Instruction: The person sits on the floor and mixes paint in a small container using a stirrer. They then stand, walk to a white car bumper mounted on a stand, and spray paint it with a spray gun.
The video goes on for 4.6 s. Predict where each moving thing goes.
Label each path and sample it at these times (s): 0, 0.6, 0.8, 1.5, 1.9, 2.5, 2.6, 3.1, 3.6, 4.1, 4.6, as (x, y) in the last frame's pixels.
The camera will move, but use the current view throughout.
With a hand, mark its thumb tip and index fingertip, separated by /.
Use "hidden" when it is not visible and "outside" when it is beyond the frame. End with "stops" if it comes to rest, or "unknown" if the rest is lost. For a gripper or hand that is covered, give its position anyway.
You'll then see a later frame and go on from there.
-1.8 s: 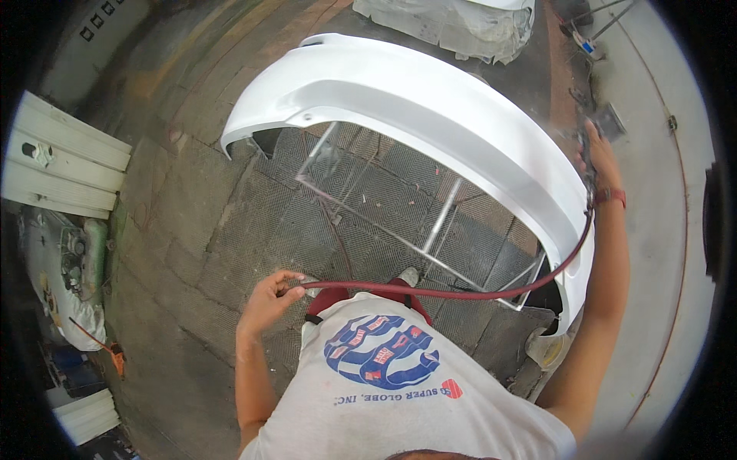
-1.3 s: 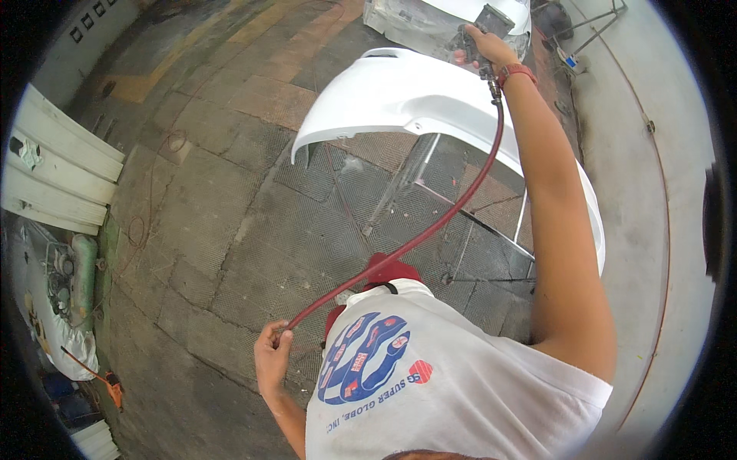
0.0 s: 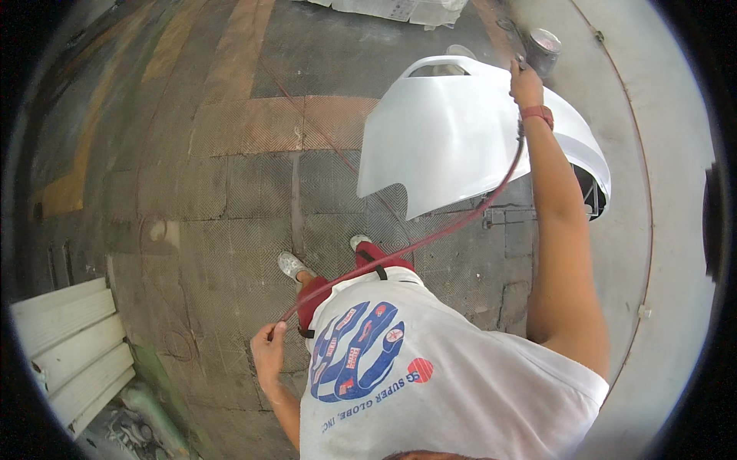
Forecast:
metal spray gun with paint cup: (533, 55) (452, 86) (543, 107) (456, 165) (578, 197) (483, 253) (526, 248) (462, 264) (493, 302) (435, 154) (404, 142)
red air hose: (420, 244) (357, 303) (378, 292) (371, 330) (394, 321) (393, 332) (395, 331) (361, 317) (284, 275) (259, 189) (243, 165)
left hand: (280, 325)/(279, 332) (207, 296)/(209, 300) (225, 285)/(227, 290) (245, 269)/(239, 274) (270, 273)/(264, 275) (320, 276)/(308, 274) (320, 274)/(307, 273) (292, 271)/(281, 271) (174, 234)/(176, 247) (160, 201)/(160, 216) (164, 147)/(162, 163)
right hand: (507, 58)/(510, 69) (435, 97)/(441, 119) (518, 107)/(518, 130) (434, 188)/(445, 185) (541, 206)/(552, 200) (460, 273)/(467, 262) (497, 258)/(507, 244) (439, 278)/(450, 265) (491, 278)/(478, 266) (425, 137)/(415, 134) (386, 132)/(371, 134)

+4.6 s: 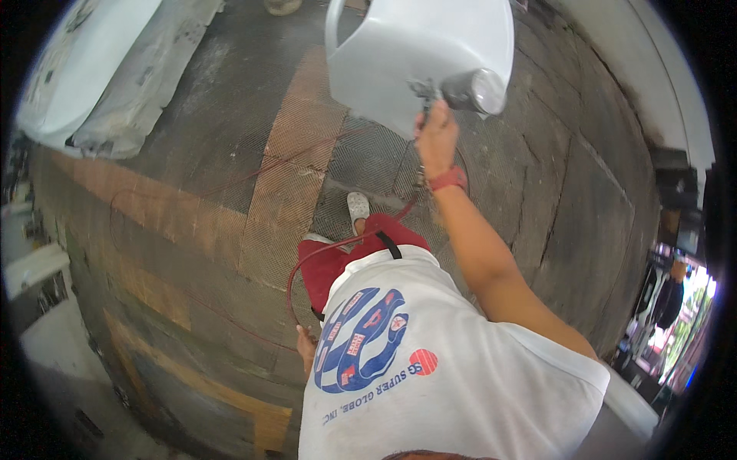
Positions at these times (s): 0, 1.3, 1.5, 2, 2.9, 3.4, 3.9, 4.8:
metal spray gun with paint cup: (457, 91) (414, 106) (479, 148) (487, 154) (421, 131) (447, 148) (342, 99) (402, 139)
red air hose: (340, 243) (293, 217) (312, 212) (311, 206) (289, 223) (296, 212) (269, 232) (290, 227)
left hand: (300, 324)/(312, 329) (226, 278)/(235, 289) (229, 258)/(237, 270) (229, 253)/(234, 265) (220, 275)/(228, 287) (215, 258)/(222, 269) (218, 295)/(226, 306) (224, 280)/(225, 297)
right hand: (441, 102)/(423, 113) (385, 111)/(378, 112) (459, 144)/(446, 140) (467, 149)/(455, 146) (393, 136)/(393, 130) (417, 148)/(412, 145) (315, 114)/(327, 107) (374, 142)/(382, 137)

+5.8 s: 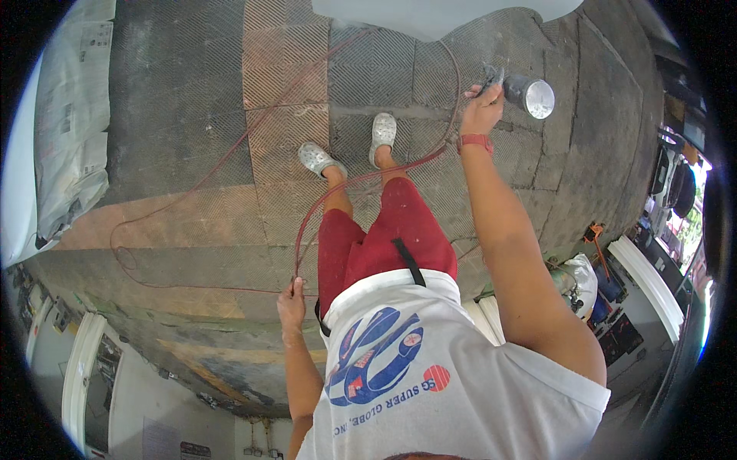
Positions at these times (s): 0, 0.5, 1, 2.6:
metal spray gun with paint cup: (517, 91) (385, 45) (454, 63) (476, 87)
red air hose: (348, 183) (319, 194) (353, 191) (374, 181)
left hand: (298, 279)/(300, 285) (302, 295)/(308, 304) (319, 280)/(319, 290) (346, 248)/(333, 234)
right hand: (494, 84)/(481, 80) (350, 62)/(359, 46) (426, 71)/(422, 66) (452, 85)/(453, 80)

